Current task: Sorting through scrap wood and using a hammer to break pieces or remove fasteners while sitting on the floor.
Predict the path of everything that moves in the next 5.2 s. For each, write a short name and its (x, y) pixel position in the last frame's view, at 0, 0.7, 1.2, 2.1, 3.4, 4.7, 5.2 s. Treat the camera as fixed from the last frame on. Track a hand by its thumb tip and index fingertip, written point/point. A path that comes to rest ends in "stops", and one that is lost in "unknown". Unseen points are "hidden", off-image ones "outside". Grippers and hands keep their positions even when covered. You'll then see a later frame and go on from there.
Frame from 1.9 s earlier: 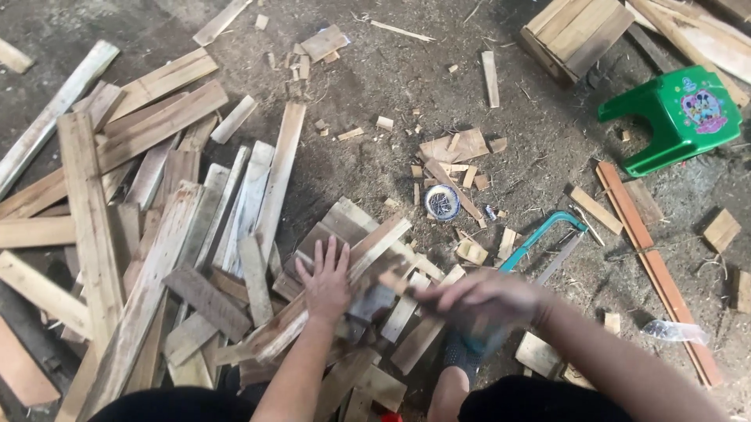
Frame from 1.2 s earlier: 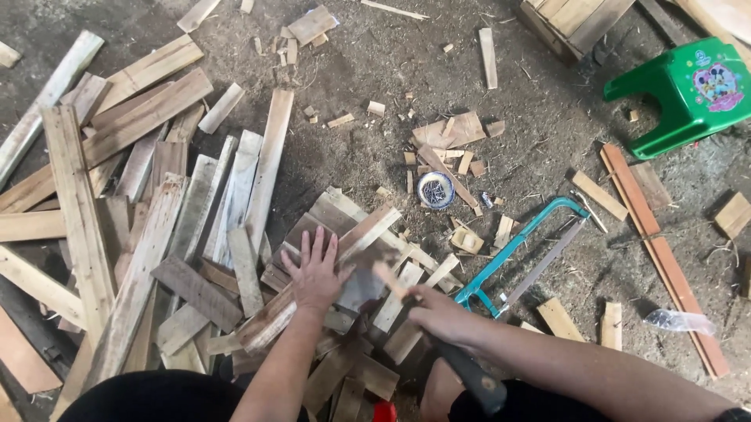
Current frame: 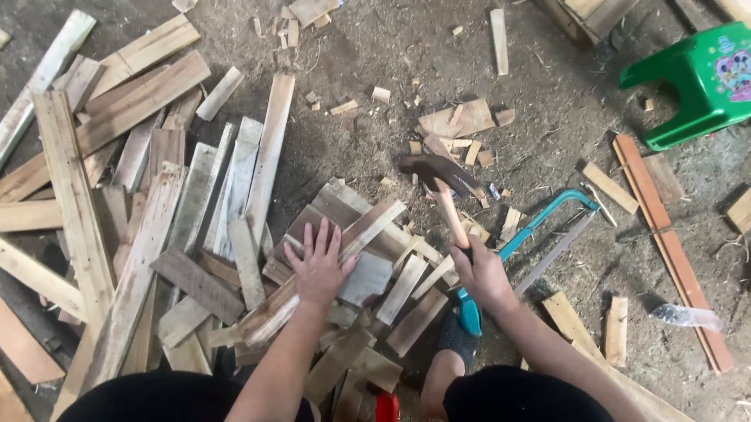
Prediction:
claw hammer with black grip: (458, 234) (450, 241) (454, 245) (444, 241) (458, 237) (656, 253) outside
thick whitish plank with reddish-brown side: (323, 270) (325, 269) (322, 269) (324, 271) (323, 267) (349, 289) (381, 302)
left hand: (355, 258)/(337, 230) (356, 258)/(339, 229) (357, 255)/(339, 227) (356, 258)/(340, 229) (356, 254)/(338, 227) (324, 224)/(375, 255) (383, 272)/(418, 304)
right hand: (449, 252)/(457, 255) (443, 247)/(448, 272) (450, 238)/(446, 255) (441, 255)/(452, 257) (445, 248)/(459, 248) (603, 250)/(626, 231) unknown

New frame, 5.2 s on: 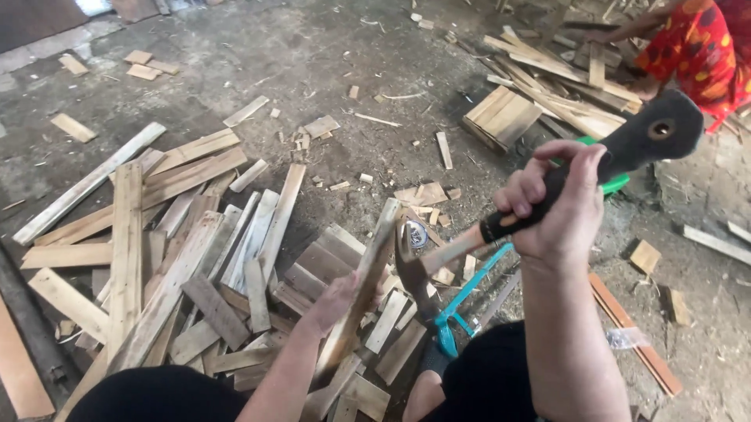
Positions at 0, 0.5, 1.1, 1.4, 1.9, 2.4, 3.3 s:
claw hammer with black grip: (505, 223) (506, 207) (492, 202) (471, 216) (436, 250) (458, 246) (507, 247)
thick whitish plank with reddish-brown side: (358, 293) (361, 301) (378, 313) (388, 323) (268, 241) (166, 270) (166, 270)
left hand: (357, 261)/(384, 288) (362, 270)/(386, 295) (374, 283)/(409, 293) (376, 287)/(417, 302) (282, 244)/(277, 253) (379, 251)/(392, 239) (403, 214)/(397, 230)
right hand: (611, 146)/(552, 149) (599, 140)/(542, 140) (583, 160)/(535, 164) (519, 185)/(503, 192) (491, 219)/(470, 225) (518, 234)/(485, 233) (534, 240)/(518, 248)

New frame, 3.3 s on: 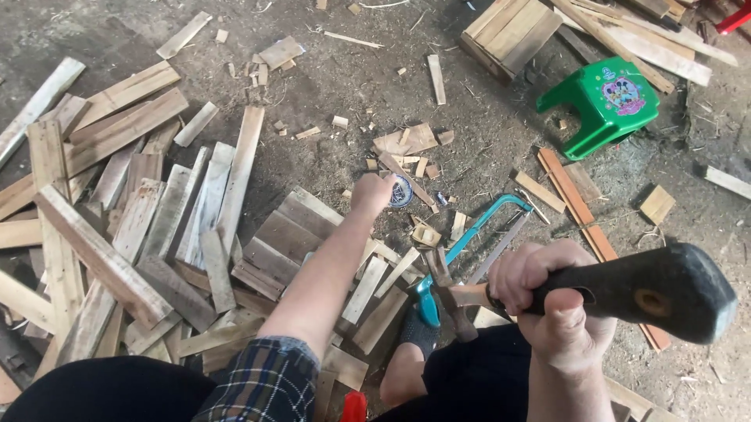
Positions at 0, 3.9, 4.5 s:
claw hammer with black grip: (516, 293) hidden outside
thin yellowish plank with nails: hidden (400, 133) (323, 168)
left hand: (391, 176)/(385, 193) (10, 235)/(42, 233) outside
right hand: (563, 299)/(533, 288) (425, 111)/(396, 98) (333, 182)/(350, 182)

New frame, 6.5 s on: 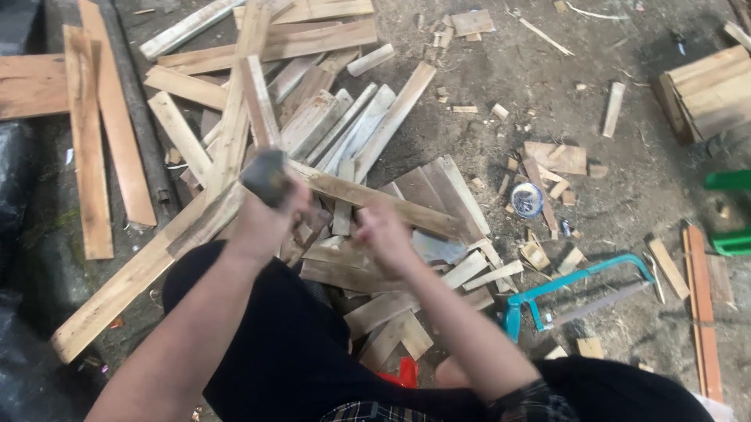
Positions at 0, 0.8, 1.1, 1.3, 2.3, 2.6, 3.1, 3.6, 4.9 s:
claw hammer with black grip: (279, 197) (704, 283) (718, 320) (676, 320) (498, 321) (469, 303) (450, 275) (447, 278) (451, 272)
thin yellowish plank with nails: (375, 203) (374, 197) (387, 199) (387, 185) (354, 148) (355, 143) (388, 148) (391, 152) (387, 162)
left hand: (314, 176)/(309, 200) (355, 212)/(363, 168) (368, 202)/(373, 183) (385, 204)/(392, 169) (370, 147)/(363, 150) (373, 145)/(364, 149) (401, 148)/(397, 141) (399, 151)/(401, 146) (410, 160)/(399, 152)
right hand: (367, 217)/(361, 211) (687, 303)/(699, 240) (718, 298)/(724, 296) (659, 305)/(653, 284) (479, 299)/(473, 276) (456, 274)/(449, 258) (434, 245)/(436, 242) (436, 243)/(438, 239) (439, 237)/(436, 244)

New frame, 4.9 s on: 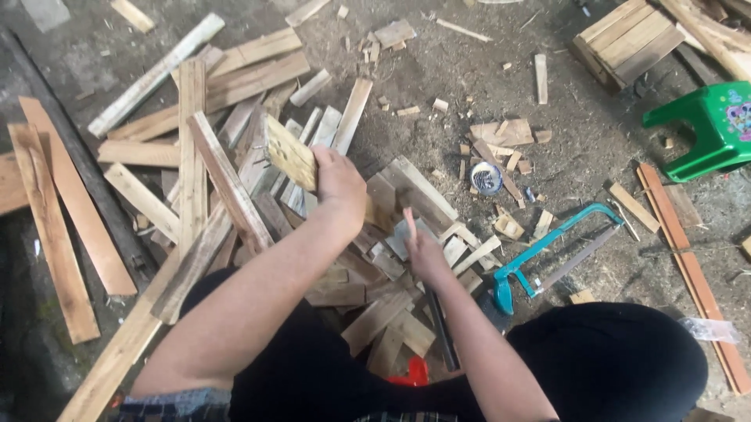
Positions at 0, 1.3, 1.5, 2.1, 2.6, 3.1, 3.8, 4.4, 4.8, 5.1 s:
claw hammer with black grip: (425, 270) (478, 238) (473, 238) (437, 249) (437, 250) (435, 253) (499, 232) (599, 206) (652, 177) (660, 149)
thin yellowish plank with nails: (331, 182) (298, 179) (300, 168) (334, 183) (349, 222) (347, 222) (318, 188) (358, 188) (386, 194) (397, 189)
left hand: (350, 175)/(341, 170) (314, 196)/(291, 188) (312, 178)/(310, 159) (354, 183)/(350, 167) (359, 204)/(362, 208) (357, 204)/(359, 207) (331, 208)/(329, 181) (354, 206)/(353, 173) (379, 209)/(379, 181) (396, 214)/(384, 180)
right hand: (405, 240)/(405, 246) (473, 219)/(465, 209) (470, 219)/(466, 196) (447, 233)/(472, 206) (431, 239)/(445, 208) (427, 244)/(441, 209) (491, 234)/(479, 210) (614, 166)/(596, 188) (720, 131)/(676, 157) (693, 97)/(666, 124)

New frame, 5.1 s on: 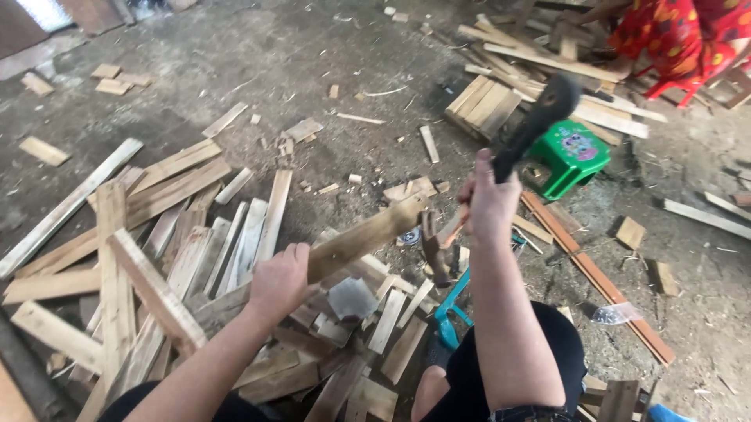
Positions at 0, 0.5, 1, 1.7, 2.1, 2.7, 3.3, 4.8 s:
claw hammer with black grip: (487, 188) (490, 171) (500, 176) (533, 179) (523, 181) (465, 183) (459, 162) (455, 271)
thin yellowish plank with nails: (315, 263) (359, 289) (383, 261) (364, 292) (384, 317) (370, 322) (371, 326) (331, 318)
left hand: (319, 286)/(300, 258) (342, 317)/(334, 305) (370, 325)/(357, 291) (375, 340)/(386, 317) (372, 382)/(401, 356) (361, 377)/(393, 349) (364, 381)/(399, 356) (357, 298)/(368, 288)
right hand: (490, 150)/(484, 170) (520, 128)/(508, 135) (542, 134)/(516, 156) (616, 137)/(567, 150) (547, 129)/(549, 149) (489, 121)/(476, 156) (493, 74)/(500, 84) (514, 248)/(500, 256)

